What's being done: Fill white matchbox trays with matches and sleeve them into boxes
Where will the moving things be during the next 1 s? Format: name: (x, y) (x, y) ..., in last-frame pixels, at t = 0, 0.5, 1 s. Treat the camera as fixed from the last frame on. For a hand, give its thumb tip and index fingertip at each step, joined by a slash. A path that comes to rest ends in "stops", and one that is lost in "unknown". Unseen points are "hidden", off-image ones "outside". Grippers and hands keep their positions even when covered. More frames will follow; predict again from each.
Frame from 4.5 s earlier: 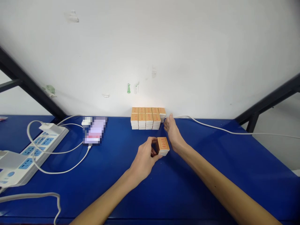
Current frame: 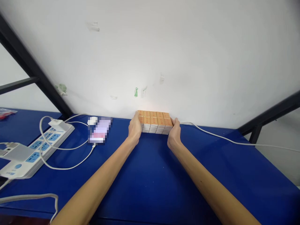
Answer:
right hand: (168, 116)/(167, 116) (168, 116)/(168, 115) (186, 124)/(179, 120)

